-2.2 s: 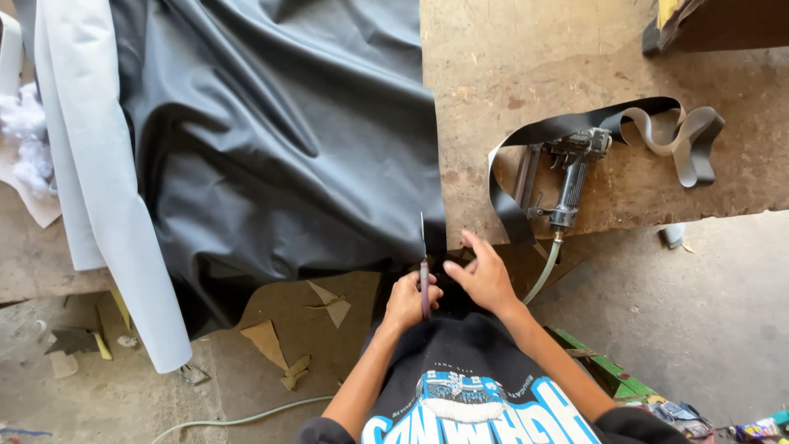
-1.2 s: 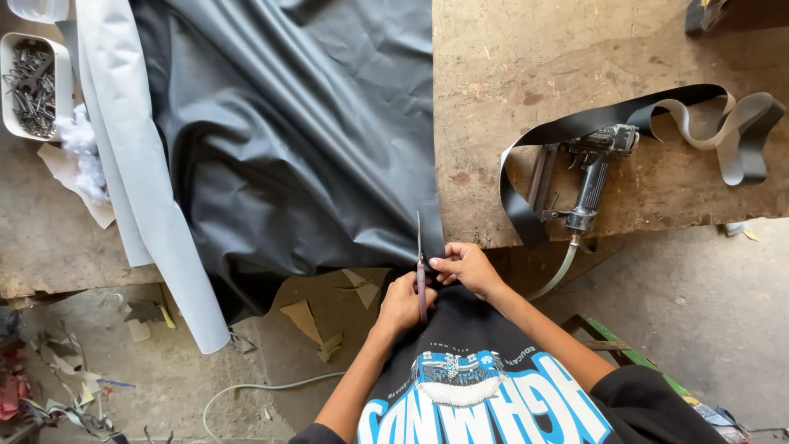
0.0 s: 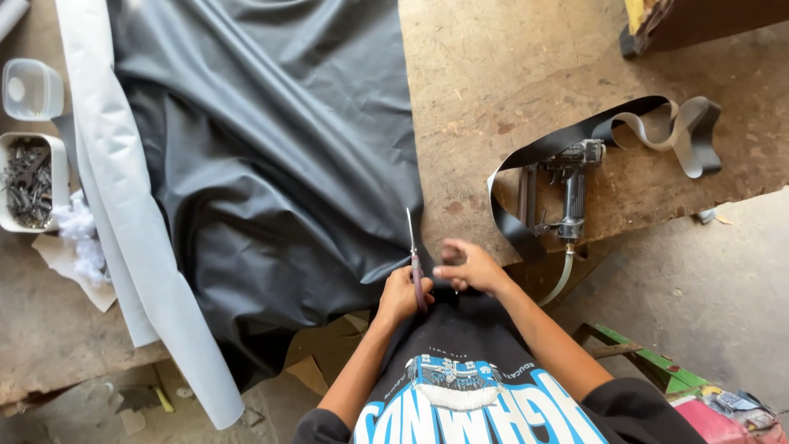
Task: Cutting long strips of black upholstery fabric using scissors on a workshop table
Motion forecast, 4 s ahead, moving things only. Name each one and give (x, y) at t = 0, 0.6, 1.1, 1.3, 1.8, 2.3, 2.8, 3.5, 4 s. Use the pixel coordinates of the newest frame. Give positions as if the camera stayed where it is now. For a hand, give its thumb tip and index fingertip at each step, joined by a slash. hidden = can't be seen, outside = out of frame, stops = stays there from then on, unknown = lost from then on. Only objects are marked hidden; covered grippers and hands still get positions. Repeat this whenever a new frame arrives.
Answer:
purple-handled scissors: (415, 260) (420, 233) (412, 223) (407, 210) (400, 190) (392, 168) (385, 146) (381, 112) (357, 131)
large black upholstery fabric sheet: (277, 166) (282, 154) (283, 154) (276, 147) (266, 127) (263, 113) (260, 109) (260, 92) (268, 113)
long black fabric strip: hidden hidden hidden hidden (422, 236) (416, 208) (413, 206) (420, 188) (420, 171)
left hand: (430, 289)/(429, 292) (438, 263)/(436, 260) (433, 251)/(429, 248) (428, 237)/(425, 240) (415, 217)/(413, 222) (409, 194)/(409, 198) (400, 173)/(396, 178) (390, 136)/(392, 137) (363, 162)/(358, 164)
right hand: (435, 272)/(444, 246) (418, 206)/(425, 211) (417, 218)/(425, 222) (416, 224)/(425, 226) (417, 233)/(428, 234) (424, 239)/(435, 240) (424, 249)/(433, 248) (438, 248)/(454, 247) (453, 231)/(458, 222)

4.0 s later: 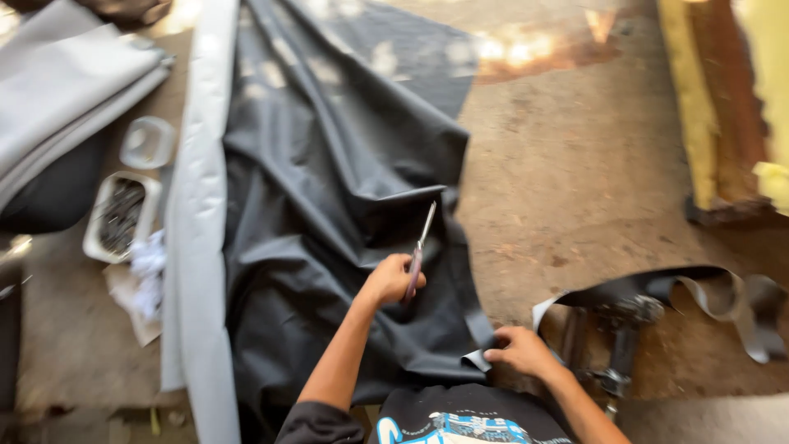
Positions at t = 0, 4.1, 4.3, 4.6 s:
purple-handled scissors: (418, 250) hidden (394, 338) (389, 356)
large black upholstery fabric sheet: (339, 210) (345, 173) (328, 199) (335, 225)
long black fabric strip: (465, 284) (475, 355) (465, 352) (467, 352)
right hand: (487, 354)/(494, 344) (412, 311)/(418, 319) (418, 301)/(422, 306) (422, 307)/(422, 314)

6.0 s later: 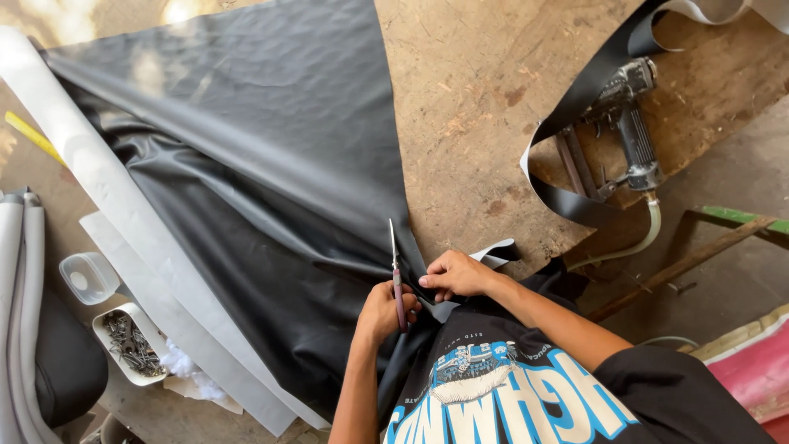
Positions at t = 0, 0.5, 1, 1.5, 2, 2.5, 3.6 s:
purple-handled scissors: (397, 274) (389, 246) (383, 222) (378, 199) (378, 157) (378, 115) (364, 37)
large black upholstery fabric sheet: (265, 203) (258, 206) (255, 201) (251, 198) (251, 171) (247, 145) (194, 373)
long black fabric strip: (487, 259) (483, 257) (440, 290) (446, 284) (458, 258) (466, 238) hidden
left hand: (420, 302)/(419, 298) (410, 276)/(409, 272) (404, 253)/(403, 247) (395, 222)/(392, 226) (395, 181)/(395, 182) (396, 140)/(400, 147) (385, 62)/(388, 69)
right hand: (423, 282)/(431, 291) (430, 292)/(441, 300) (447, 303)/(464, 306) (458, 310)/(488, 295) (482, 303)/(515, 290) (500, 298)/(537, 284) unknown

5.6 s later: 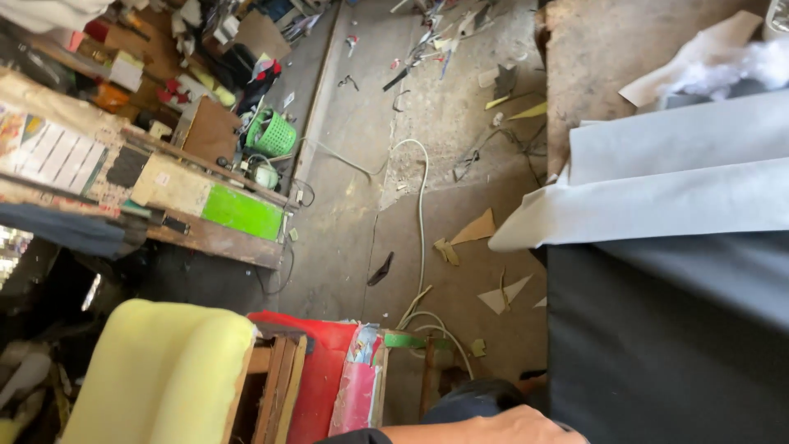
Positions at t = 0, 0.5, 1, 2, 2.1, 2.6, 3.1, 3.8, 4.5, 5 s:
purple-handled scissors: hidden (464, 308) (402, 198) (554, 44) (537, 67) (494, 346) outside outside outside outside
large black upholstery fabric sheet: (678, 321) (678, 321) (678, 321) (632, 160) (639, 164) (594, 261) (552, 318) (540, 341) (540, 345) (558, 337)
left hand: outside (471, 331)/(455, 314) (422, 216)/(397, 198) (551, 69)/(546, 49) (537, 85)/(528, 67) (503, 376)/(488, 350) outside outside outside outside

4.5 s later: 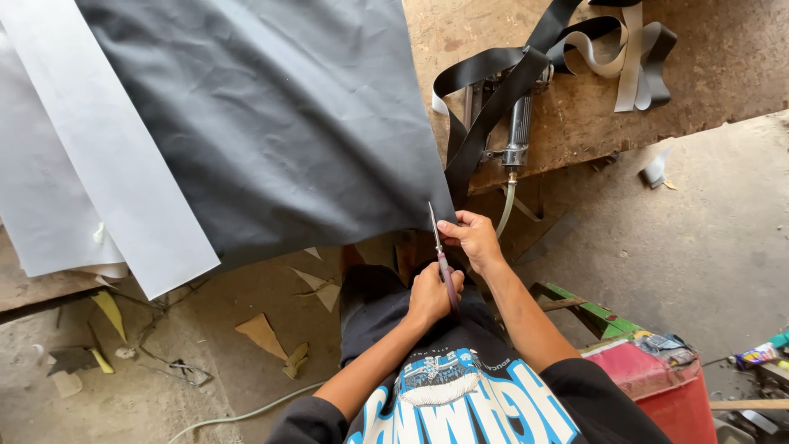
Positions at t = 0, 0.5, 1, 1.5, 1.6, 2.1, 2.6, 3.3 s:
purple-handled scissors: (440, 255) (436, 231) (431, 213) (425, 197) (418, 183) (409, 150) (402, 120) (399, 82)
large black upholstery fabric sheet: (271, 130) (269, 108) (259, 89) (248, 78) (249, 77) (236, 64) (219, 48) (225, 6)
long black fabric strip: hidden (443, 214) (443, 207) (443, 211) (442, 211) (444, 203) (452, 197) (457, 172)
left hand: (462, 275)/(457, 279) (464, 249)/(456, 262) (458, 232)/(450, 245) (451, 213)/(440, 229) (446, 203)/(436, 219) (434, 173)/(428, 189) (423, 133)/(422, 153) (422, 100)/(418, 111)
right hand: (436, 224)/(440, 222) (440, 225)/(440, 226) (448, 231)/(445, 230) (448, 240)/(445, 238) (448, 241)/(445, 238) (452, 238)/(450, 238) (470, 235)/(476, 249) (494, 232)/(502, 244)

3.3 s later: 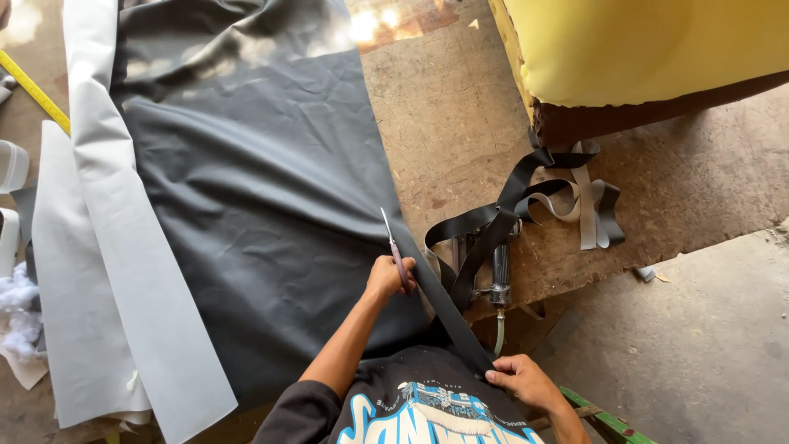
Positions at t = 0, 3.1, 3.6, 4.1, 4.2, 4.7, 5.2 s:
purple-handled scissors: (394, 250) (353, 122) (348, 105) (276, 205) (261, 246) (292, 299) (265, 313)
large black upholstery fabric sheet: (259, 203) hidden hidden (263, 183) (265, 190) stops
long black fabric strip: (449, 314) hidden hidden (427, 208) (427, 208) (405, 201) (408, 246)
left hand: (413, 264)/(411, 273) (369, 134)/(369, 143) (362, 118)/(363, 127) (298, 214)/(284, 213) (284, 255)/(263, 254) (288, 305)/(283, 309) (269, 311)/(256, 322)

